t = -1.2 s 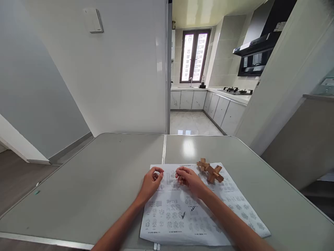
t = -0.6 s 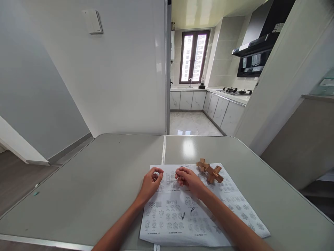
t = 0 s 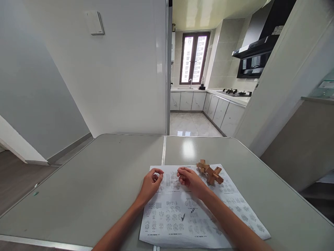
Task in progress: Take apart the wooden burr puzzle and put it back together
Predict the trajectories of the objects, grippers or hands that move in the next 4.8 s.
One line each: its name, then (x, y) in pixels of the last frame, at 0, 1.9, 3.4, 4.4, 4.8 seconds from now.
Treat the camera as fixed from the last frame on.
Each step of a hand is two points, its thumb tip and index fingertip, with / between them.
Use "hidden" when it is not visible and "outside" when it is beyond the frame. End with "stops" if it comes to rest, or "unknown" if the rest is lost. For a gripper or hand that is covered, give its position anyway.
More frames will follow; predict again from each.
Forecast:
flat-slat wooden burr puzzle: (214, 176) (171, 172) (165, 175) (165, 179) (165, 179)
left hand: (164, 174)/(163, 175) (156, 172)/(170, 170) (164, 180)/(168, 170) (173, 191)/(165, 167) (172, 190)/(164, 168)
right hand: (178, 170)/(179, 172) (166, 178)/(170, 197) (164, 183)/(166, 193) (172, 173)/(174, 183) (172, 174)/(173, 183)

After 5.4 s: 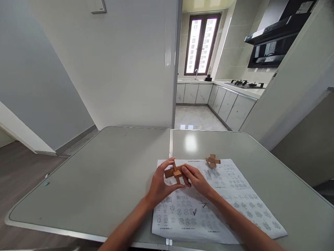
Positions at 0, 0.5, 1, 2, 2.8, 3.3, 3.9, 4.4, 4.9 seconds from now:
left hand: (184, 187)/(174, 163) (184, 186)/(173, 162) (181, 180)/(173, 157) (179, 178)/(171, 157) (181, 180)/(174, 159) (181, 181)/(175, 159) (182, 181)/(175, 159) (184, 187)/(178, 162) (185, 186)/(179, 162)
right hand: (183, 168)/(179, 175) (183, 167)/(183, 177) (184, 166)/(180, 172) (181, 167)/(184, 176) (182, 172)/(181, 174) (183, 171)/(185, 178) (183, 169)/(179, 170) (184, 170)/(176, 166) (186, 175)/(177, 166)

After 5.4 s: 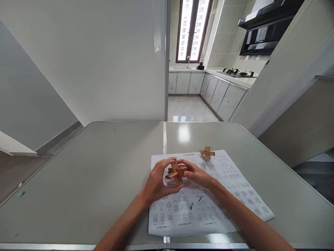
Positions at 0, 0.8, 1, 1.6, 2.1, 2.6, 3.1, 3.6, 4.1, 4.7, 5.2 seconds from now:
flat-slat wooden burr puzzle: (176, 172) (176, 170) (179, 174) (177, 170) (178, 172) (178, 172) (173, 167) (174, 166) (175, 168) (176, 167) (175, 165)
wooden slat with open notch: hidden hidden hidden hidden (184, 156) (180, 164) stops
left hand: (180, 185)/(176, 161) (179, 179)/(177, 163) (180, 180)/(181, 166) (184, 184)/(177, 163) (182, 180)/(176, 172) (177, 173)/(176, 174) (171, 164)/(171, 168) (171, 163)/(171, 168) (173, 165)/(173, 169) (173, 164)/(171, 171) (169, 161)/(167, 168)
right hand: (184, 174)/(172, 164) (183, 161)/(176, 164) (182, 163)/(177, 166) (184, 160)/(181, 162) (186, 154)/(185, 155) (180, 161)/(179, 163) (180, 164)/(176, 163) (172, 178)/(175, 153) (173, 183)/(172, 156) (176, 181)/(174, 157) (179, 178)/(176, 154)

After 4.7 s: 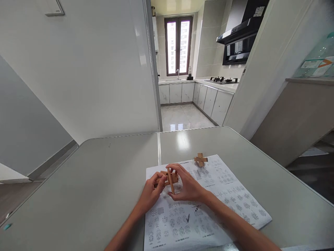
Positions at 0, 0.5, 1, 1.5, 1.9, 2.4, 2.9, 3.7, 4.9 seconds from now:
slotted wooden slat: hidden hidden hidden (178, 168) (175, 170) (172, 177) (174, 174) (174, 179) (165, 173)
notched wooden slat: hidden hidden hidden (156, 172) (163, 188) (166, 192) (166, 192) (165, 192) (164, 186)
left hand: (166, 177)/(166, 183) (162, 174)/(162, 181) (161, 174)/(160, 182) (153, 170)/(153, 177) (165, 179)/(161, 189) (164, 182)/(159, 183) (164, 182)/(158, 180) (164, 181)/(161, 176) (169, 186)/(166, 171)
right hand: (171, 194)/(166, 169) (174, 190)/(169, 166) (173, 192)/(168, 168) (174, 181)/(175, 159) (171, 181)/(172, 163) (170, 191)/(167, 169) (172, 184)/(169, 163) (177, 195)/(169, 170) (176, 183)/(169, 168)

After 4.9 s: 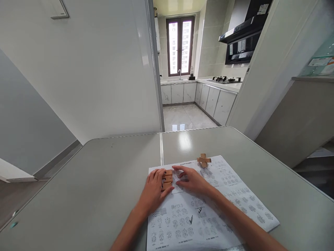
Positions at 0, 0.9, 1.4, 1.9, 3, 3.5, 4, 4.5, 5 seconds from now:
wooden slat with open notch: (168, 179) (157, 178) (157, 178) (157, 178) (157, 178) (157, 178) hidden hidden hidden
slotted wooden slat: (168, 173) (156, 171) stops
notched wooden slat: (166, 186) (158, 185) (158, 185) (158, 185) (158, 185) (158, 185) hidden hidden hidden
chunky wooden burr puzzle: (204, 160) (204, 160) (204, 160) (204, 160) (202, 160) (185, 164) (175, 176) (170, 173) (169, 173)
left hand: (172, 186)/(169, 171) (141, 163)/(138, 167) (142, 171)/(139, 175) (143, 172)/(142, 175) (143, 172)/(142, 175) (150, 169)/(147, 175) unknown
right hand: (179, 183)/(172, 168) (177, 175)/(174, 177) (176, 176)/(174, 178) (176, 176)/(174, 177) (190, 162)/(195, 158) (179, 177)/(179, 177) (172, 195)/(171, 197) (175, 177)/(175, 179) (175, 176)/(177, 184)

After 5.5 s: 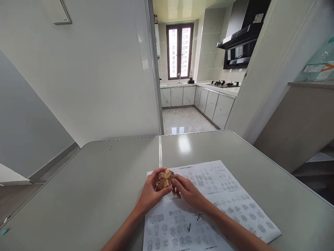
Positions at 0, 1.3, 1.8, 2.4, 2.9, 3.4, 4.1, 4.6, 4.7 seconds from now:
chunky wooden burr puzzle: (166, 178) (170, 182) (155, 170) (163, 175) (169, 182) hidden hidden hidden hidden
notched wooden block: hidden hidden (165, 203) (166, 207) (166, 207) (166, 207) (162, 203) (159, 204) (157, 206)
notched wooden block: hidden hidden hidden hidden hidden (171, 190) (167, 194) (154, 199) (154, 199)
pale notched wooden block: hidden hidden hidden hidden hidden (183, 172) (181, 174) (172, 185) (171, 185)
left hand: (173, 187)/(167, 170) (175, 193)/(169, 172) (160, 174)/(154, 162) (168, 183)/(164, 167) (174, 194)/(170, 173) (175, 205)/(173, 179) (163, 216)/(177, 197) (160, 205)/(169, 200) (160, 189)/(164, 188)
right hand: (173, 180)/(172, 187) (176, 177)/(167, 174) (167, 218)/(160, 192) (173, 180)/(172, 184) (174, 179)/(173, 185) (185, 167)/(183, 172) (184, 168)/(180, 173) (176, 179)/(175, 183) (175, 180)/(174, 183)

